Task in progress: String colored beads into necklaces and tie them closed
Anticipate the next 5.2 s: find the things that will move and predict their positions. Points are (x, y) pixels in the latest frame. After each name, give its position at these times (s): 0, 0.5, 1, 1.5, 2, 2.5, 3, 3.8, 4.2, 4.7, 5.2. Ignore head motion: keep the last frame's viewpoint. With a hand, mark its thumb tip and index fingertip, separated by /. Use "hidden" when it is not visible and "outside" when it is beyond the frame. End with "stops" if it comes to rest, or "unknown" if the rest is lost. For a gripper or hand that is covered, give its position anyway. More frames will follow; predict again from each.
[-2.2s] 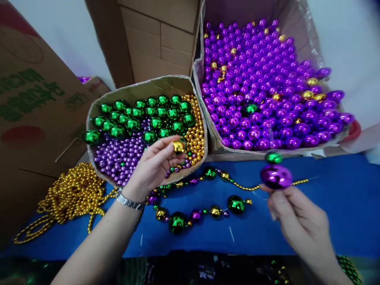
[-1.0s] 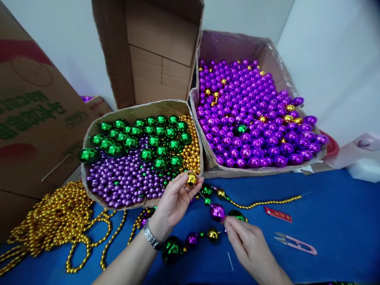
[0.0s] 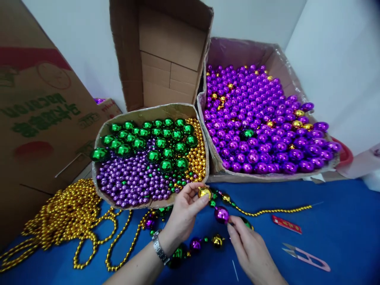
long threading needle: (216, 208) (213, 191) (203, 191) (194, 197) (196, 199) (194, 215) (193, 231) (195, 228) (195, 226) (195, 223) (197, 222)
medium gold bead: (204, 194) (219, 202) (209, 200) (202, 205) (202, 205) (201, 227) (202, 229) (202, 228) (202, 225) (202, 222) hidden
medium purple bead: (221, 215) (231, 222) (225, 221) (220, 222) (220, 219) (221, 235) (221, 227) (223, 228) (221, 225) (219, 222) hidden
small green bead: (213, 203) (225, 211) (217, 210) (211, 213) (210, 211) (209, 231) (212, 229) (212, 227) (211, 225) (211, 221) hidden
small light purple bead: hidden hidden hidden (186, 189) (193, 196) hidden hidden (235, 242) hidden hidden hidden
left hand: (209, 196)/(204, 186) (186, 195)/(189, 185) (183, 190)/(185, 188) (184, 188)/(189, 183) (192, 194)/(192, 187) (209, 208)/(209, 211) (180, 211)/(182, 211) (190, 227)/(192, 229) unknown
right hand: (232, 229)/(225, 224) (238, 225)/(236, 206) (235, 229)/(230, 209) (231, 230)/(225, 210) (231, 229)/(223, 209) (235, 223)/(221, 206) (231, 229)/(221, 219) (226, 219)/(228, 223) (263, 198)/(266, 200) (223, 221)/(216, 213) (205, 232)/(201, 221)

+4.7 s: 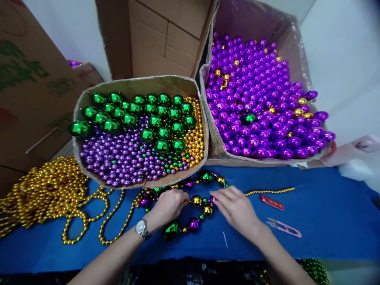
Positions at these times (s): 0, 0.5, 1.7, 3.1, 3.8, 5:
multicolored bead necklace strand: (172, 230) (169, 233) (170, 228) (170, 228) (170, 228) (208, 204)
long threading needle: (190, 202) (193, 201) (187, 200) (205, 188) hidden (322, 155)
medium gold bead: (197, 201) hidden (203, 207) (218, 200) hidden (259, 217)
medium purple bead: (213, 201) hidden hidden (214, 209) hidden (248, 217)
small light purple bead: hidden hidden hidden (188, 185) (221, 218) hidden
left hand: (188, 200)/(188, 205) (188, 199)/(189, 202) (154, 203)/(158, 207) (189, 187)/(190, 179) (226, 210)/(229, 212) (262, 233)/(262, 207)
right hand: (218, 200)/(212, 193) (200, 210)/(196, 200) (211, 209)/(203, 206) (221, 197)/(212, 193) (226, 222)/(219, 221) (290, 203)/(278, 189)

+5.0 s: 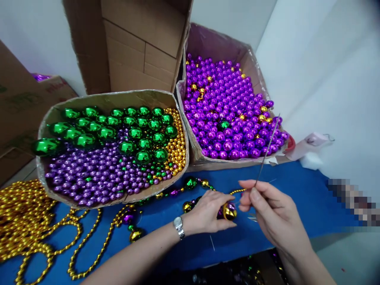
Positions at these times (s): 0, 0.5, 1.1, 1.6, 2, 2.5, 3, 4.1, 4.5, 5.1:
multicolored bead necklace strand: (188, 207) (197, 201) (195, 206) (210, 206) (210, 206) (210, 206) (210, 206) (178, 232) (180, 228) (176, 223)
long threading needle: (267, 152) (310, 169) (283, 157) (262, 149) (269, 150) (267, 167) (263, 159) (284, 167) (291, 170) (276, 159)
medium gold bead: (229, 211) (236, 196) (238, 197) (238, 197) (238, 197) (238, 197) (238, 197) (228, 206) (235, 209) (231, 203)
medium purple bead: (220, 212) (221, 201) (227, 200) (227, 200) (227, 200) (227, 200) (227, 200) (216, 214) (220, 214) (216, 209)
small green bead: hidden (226, 198) (230, 204) (230, 204) (230, 204) (230, 204) (230, 204) (224, 209) (229, 212) (223, 206)
small light purple bead: hidden (243, 195) (240, 200) hidden hidden hidden hidden (241, 203) (246, 206) (238, 201)
left hand: (239, 227)/(238, 203) (219, 210)/(217, 204) (214, 219)/(222, 197) (244, 202)/(243, 187) (236, 189)/(238, 188) (230, 191)/(229, 199) (212, 219)/(209, 224) (133, 272)/(154, 224) (125, 251)/(142, 218) (120, 242)/(133, 218)
right hand: (251, 194)/(243, 184) (298, 175)/(293, 170) (300, 170)/(294, 163) (250, 179)/(243, 171) (256, 178)/(249, 171) (258, 177)/(251, 174) (256, 181)/(250, 177) unknown

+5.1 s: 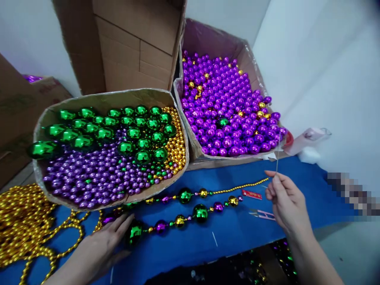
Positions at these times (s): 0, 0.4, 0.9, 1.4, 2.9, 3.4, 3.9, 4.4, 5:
multicolored bead necklace strand: (180, 222) (160, 229) stops
long threading needle: (278, 156) (222, 176) (206, 181) (200, 188) (209, 196) (200, 177) (202, 178) (200, 180) (250, 187)
medium gold bead: (233, 201) hidden hidden hidden hidden (245, 203) stops
small light purple bead: (240, 199) hidden hidden hidden hidden hidden hidden hidden (250, 213)
large green bead: hidden hidden (175, 157) (180, 165) (198, 179) (214, 187) (218, 187) (218, 187) (253, 180)
small gold bead: hidden hidden hidden hidden hidden hidden (181, 168) (191, 171) (233, 176)
left hand: (125, 243)/(137, 219) (155, 177)/(159, 166) (173, 158)/(179, 150) (175, 165)/(179, 157) (201, 190)/(194, 172) (172, 169)/(175, 167) (181, 167)/(182, 168) (190, 168)/(194, 167) (235, 176)/(234, 173)
right hand: (276, 180)/(268, 175) (230, 195)/(223, 189) (221, 206)/(213, 198) (218, 210)/(209, 204) (218, 208)/(210, 202) (225, 206)/(218, 205) (226, 207)/(219, 204) (225, 206)/(219, 209) (252, 192)/(245, 194)

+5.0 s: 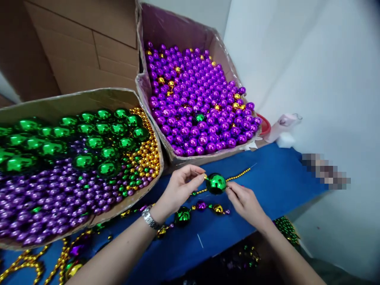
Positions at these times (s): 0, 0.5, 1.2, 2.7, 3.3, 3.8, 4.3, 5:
multicolored bead necklace strand: (161, 230) (161, 230) (161, 230) (166, 195) (166, 231) stops
long threading needle: (226, 184) hidden hidden (260, 156) (226, 170) (202, 178) (203, 181) (204, 172)
large green bead: (216, 184) (223, 185) (233, 191) (218, 199) stops
small gold bead: (205, 177) hidden hidden (222, 214) stops
medium purple bead: hidden hidden hidden hidden (205, 134) (186, 150) (189, 157) (214, 189)
left hand: (205, 177)/(206, 174) (217, 179)/(218, 179) (229, 170)/(230, 172) (204, 206)/(207, 199) (207, 140)/(209, 132) (184, 148)/(185, 141) (192, 160)/(189, 147) (180, 188)/(183, 180)
right hand: (228, 190)/(222, 192) (224, 192)/(224, 199) (228, 190)/(221, 188) (254, 176)/(250, 172) (231, 190)/(224, 185) (221, 201)/(211, 193) (217, 202)/(208, 196) (223, 204)/(217, 199)

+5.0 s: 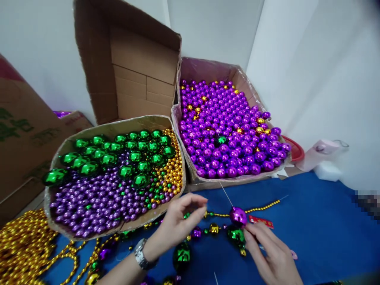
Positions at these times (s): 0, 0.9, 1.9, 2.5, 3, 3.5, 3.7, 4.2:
long threading needle: (227, 196) (236, 188) (210, 204) (206, 212) (235, 211) (251, 209) (258, 208) (275, 206)
medium purple bead: (238, 217) (247, 210) (225, 225) (220, 228) (242, 218) (238, 228) (239, 235) (239, 235)
small green bead: hidden hidden (174, 186) (193, 195) (231, 203) hidden hidden hidden
left hand: (204, 210)/(207, 201) (181, 189)/(183, 189) (174, 189)/(177, 184) (191, 193)/(196, 191) (233, 205)/(233, 200) (242, 218)/(244, 220) (249, 222)/(251, 227) (256, 221)/(253, 227)
right hand: (248, 238)/(241, 229) (254, 228)/(247, 223) (238, 244)/(228, 236) (234, 245)/(224, 239) (251, 224)/(245, 226) (243, 233)/(239, 234) (255, 227)/(248, 218) (287, 200)/(283, 202)

